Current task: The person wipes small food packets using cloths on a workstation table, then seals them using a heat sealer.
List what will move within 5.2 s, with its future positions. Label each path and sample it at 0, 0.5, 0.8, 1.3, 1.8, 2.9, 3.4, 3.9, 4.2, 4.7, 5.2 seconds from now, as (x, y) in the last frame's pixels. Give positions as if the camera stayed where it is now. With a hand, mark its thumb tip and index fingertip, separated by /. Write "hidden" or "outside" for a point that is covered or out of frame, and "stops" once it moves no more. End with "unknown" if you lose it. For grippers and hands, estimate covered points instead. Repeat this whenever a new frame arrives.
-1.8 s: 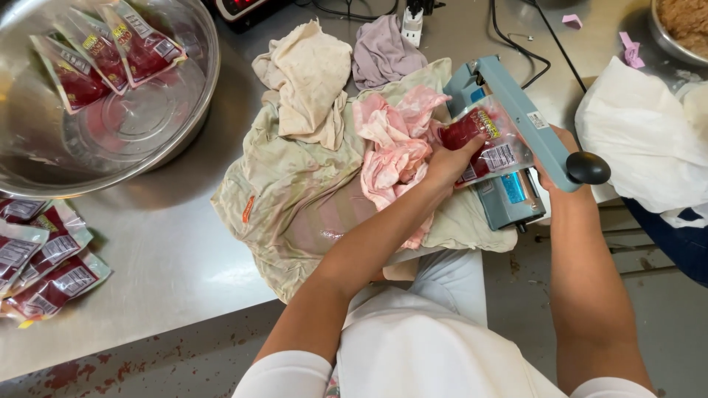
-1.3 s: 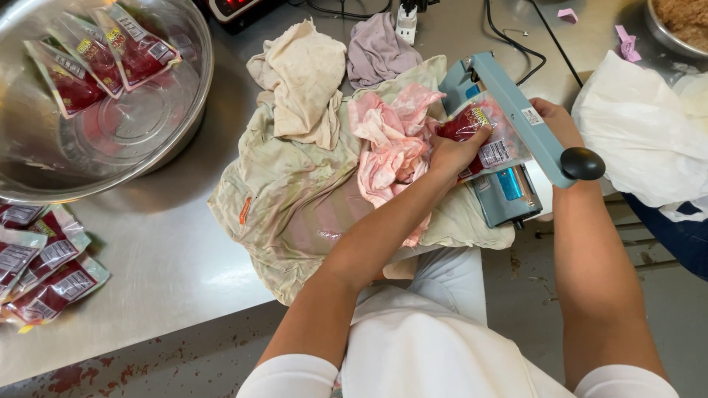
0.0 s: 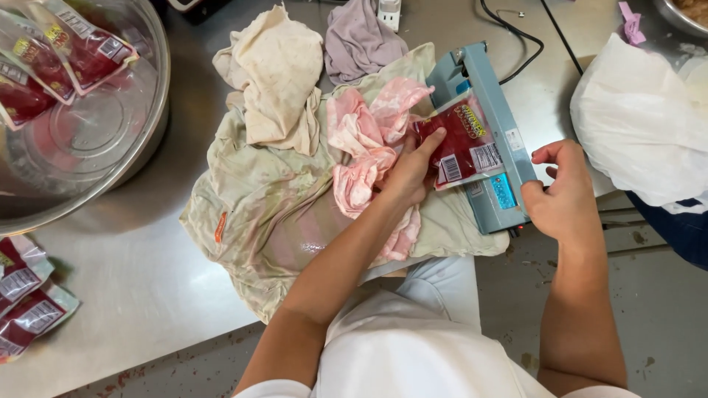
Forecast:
red food packet: (459, 142) (458, 143) (461, 142) (457, 146) (458, 144) (337, 228) (279, 227) (244, 214) (251, 238) (256, 245) (273, 233)
pink and white cloth: (374, 149) (374, 149) (374, 149) (374, 149) (374, 149) (374, 149) (367, 176) (305, 193) (309, 192) (301, 194) (345, 155)
left hand: (443, 129)/(434, 128) (445, 148)/(434, 132) (445, 152)/(430, 131) (445, 152)/(431, 132) (445, 150)/(434, 133) (318, 232)/(315, 190) (257, 257)/(244, 265) (249, 269)/(246, 269) (245, 264)/(244, 270) (247, 270)/(246, 273) (242, 273)/(240, 276)
right hand: (538, 185)/(537, 162) (539, 190)/(535, 191) (563, 175)/(539, 177) (532, 178)/(539, 204) (535, 179)/(536, 200) (385, 218)/(380, 227) (368, 155)/(362, 134) (251, 239)/(243, 234) (254, 199)/(239, 174) (236, 229)/(230, 220) (340, 205)/(321, 197)

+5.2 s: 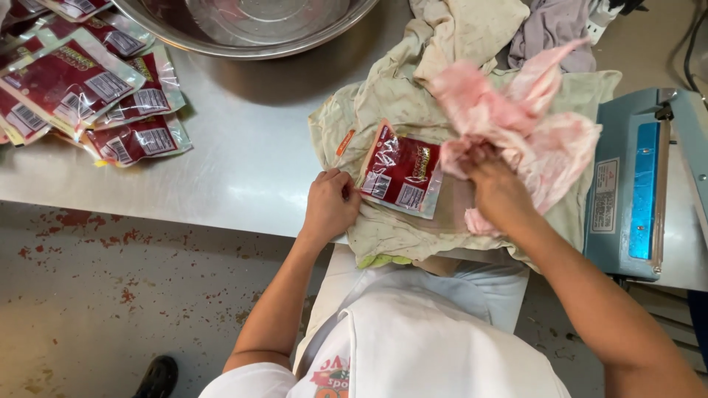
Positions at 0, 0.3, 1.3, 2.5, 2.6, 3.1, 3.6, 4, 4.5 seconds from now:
pink and white cloth: (518, 133) (524, 135) (534, 142) (528, 158) (530, 156) (527, 148) stops
left hand: (353, 193)/(350, 195) (355, 194)/(350, 197) (406, 210)/(406, 204) (412, 197)/(404, 201) (411, 196)/(404, 199) (417, 209)/(408, 206) (410, 220)/(405, 223) stops
right hand: (475, 177)/(458, 161) (447, 178)/(440, 153) (479, 223)/(488, 210) (430, 217)/(421, 202) (433, 216)/(422, 200) (447, 192)/(433, 175) (434, 224)/(414, 214) (446, 188)/(442, 169) (445, 208)/(434, 185)

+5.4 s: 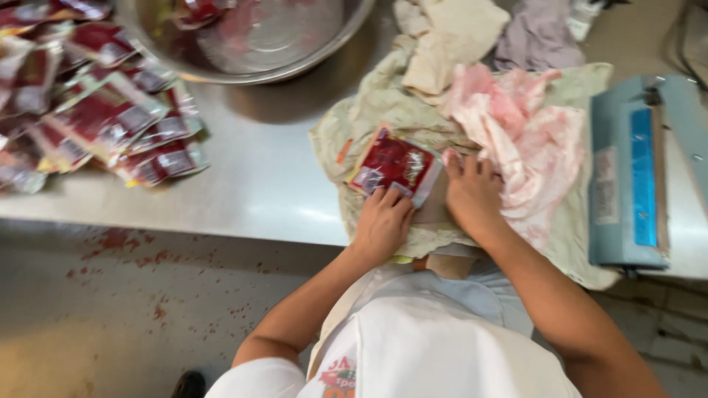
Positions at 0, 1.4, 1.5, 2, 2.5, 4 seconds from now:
red food packet: (199, 12) outside outside outside (439, 180) (431, 191)
left hand: (413, 210)/(408, 210) outside outside outside (436, 185)/(431, 181) (395, 171)/(399, 174)
right hand: (457, 177)/(453, 156) (456, 181)/(451, 149) (457, 180)/(451, 149) (441, 174)/(441, 160) (442, 174)/(445, 168) (473, 197)/(473, 202)

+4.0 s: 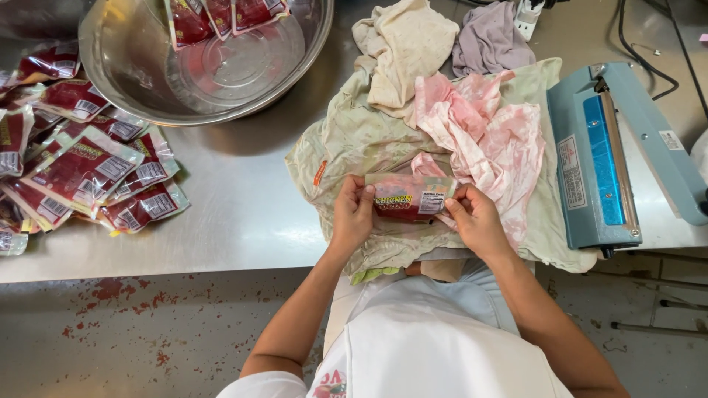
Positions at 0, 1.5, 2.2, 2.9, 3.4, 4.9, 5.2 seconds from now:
red food packet: (408, 199) (377, 211) (382, 208) (403, 201) (382, 217) (474, 209) (574, 256)
pink and white cloth: (485, 146) (453, 157) (465, 151) (473, 148) (470, 152) (479, 136) (479, 136)
left hand: (369, 186)/(373, 188) (372, 186)/(369, 189) (377, 186)/(373, 197) (372, 186)/(370, 189) (372, 191)/(368, 198) (432, 214)/(463, 176) (544, 247)/(552, 229)
right hand: (448, 200)/(449, 204) (382, 210)/(360, 156) (389, 200)/(388, 188) (462, 190)/(450, 172) (375, 214)/(366, 180) (524, 206)/(521, 218) (636, 251)/(628, 258)

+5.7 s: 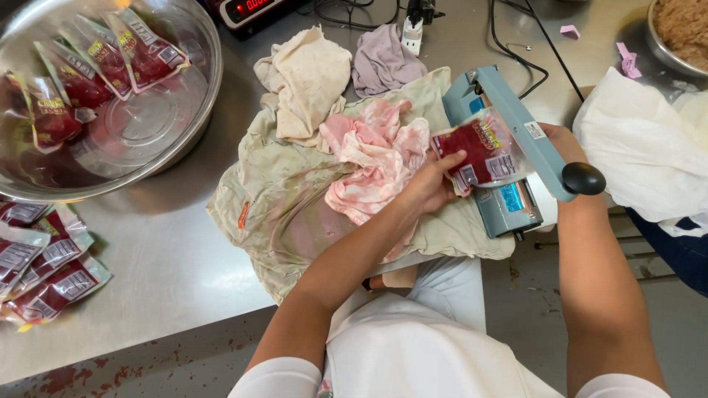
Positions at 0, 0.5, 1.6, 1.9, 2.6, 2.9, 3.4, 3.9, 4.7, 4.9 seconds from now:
red food packet: (480, 153) (475, 147) (473, 142) (477, 143) (472, 144) (473, 145) (472, 148) (443, 154) (289, 195) (284, 223)
pink and white cloth: (375, 160) (375, 160) (375, 160) (375, 160) (375, 160) (375, 160) (375, 160) (375, 160) (341, 175) (353, 173)
left hand: (465, 155)/(458, 148) (461, 149)/(454, 139) (480, 137)/(456, 138) (483, 143)/(453, 138) (481, 148)/(449, 140) (467, 143)/(449, 143) (463, 146)/(459, 146) (433, 163)/(427, 137) (275, 244)/(269, 247) (274, 247)/(270, 249)
right hand: (525, 138)/(517, 141) (554, 165)/(554, 142) (545, 190)/(539, 179) (561, 172)/(552, 155) (547, 190)/(539, 176) (546, 190)/(538, 180) (546, 190)/(537, 187) (565, 148)/(548, 128) (293, 237)/(266, 230) (291, 208)/(277, 202)

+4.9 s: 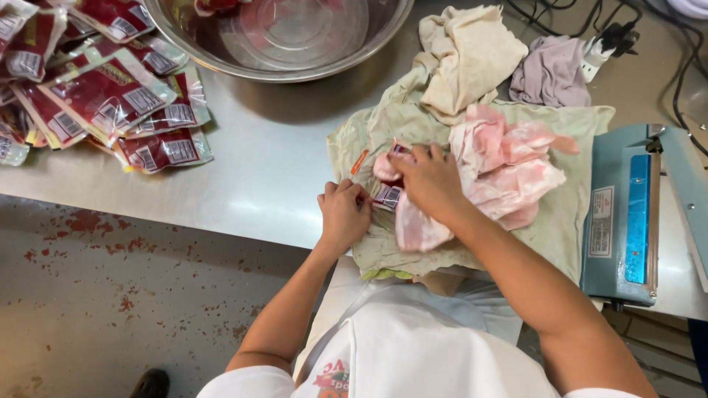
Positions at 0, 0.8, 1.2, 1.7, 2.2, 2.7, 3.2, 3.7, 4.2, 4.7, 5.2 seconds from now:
red food packet: (389, 186) (413, 186) (399, 184) (415, 188) stops
pink and white cloth: (489, 171) (507, 169) (497, 166) (510, 170) stops
left hand: (369, 204)/(364, 204) (370, 201)/(366, 203) (367, 202)/(363, 205) (368, 200)/(364, 204) (380, 196)/(379, 186) (426, 234)/(423, 221) (435, 214)/(427, 210) (434, 217)/(424, 218) (432, 209)/(424, 218) (432, 238)/(424, 229) (429, 234)/(425, 238)
right hand: (405, 175)/(393, 164) (457, 185)/(458, 151) (425, 158)/(412, 141) (476, 214)/(460, 199) (473, 243)/(467, 221) (470, 222)/(479, 203) (483, 214)/(484, 196) (486, 213)/(489, 192) (449, 227)/(444, 217) (457, 202)/(451, 196) (475, 191)/(466, 184)

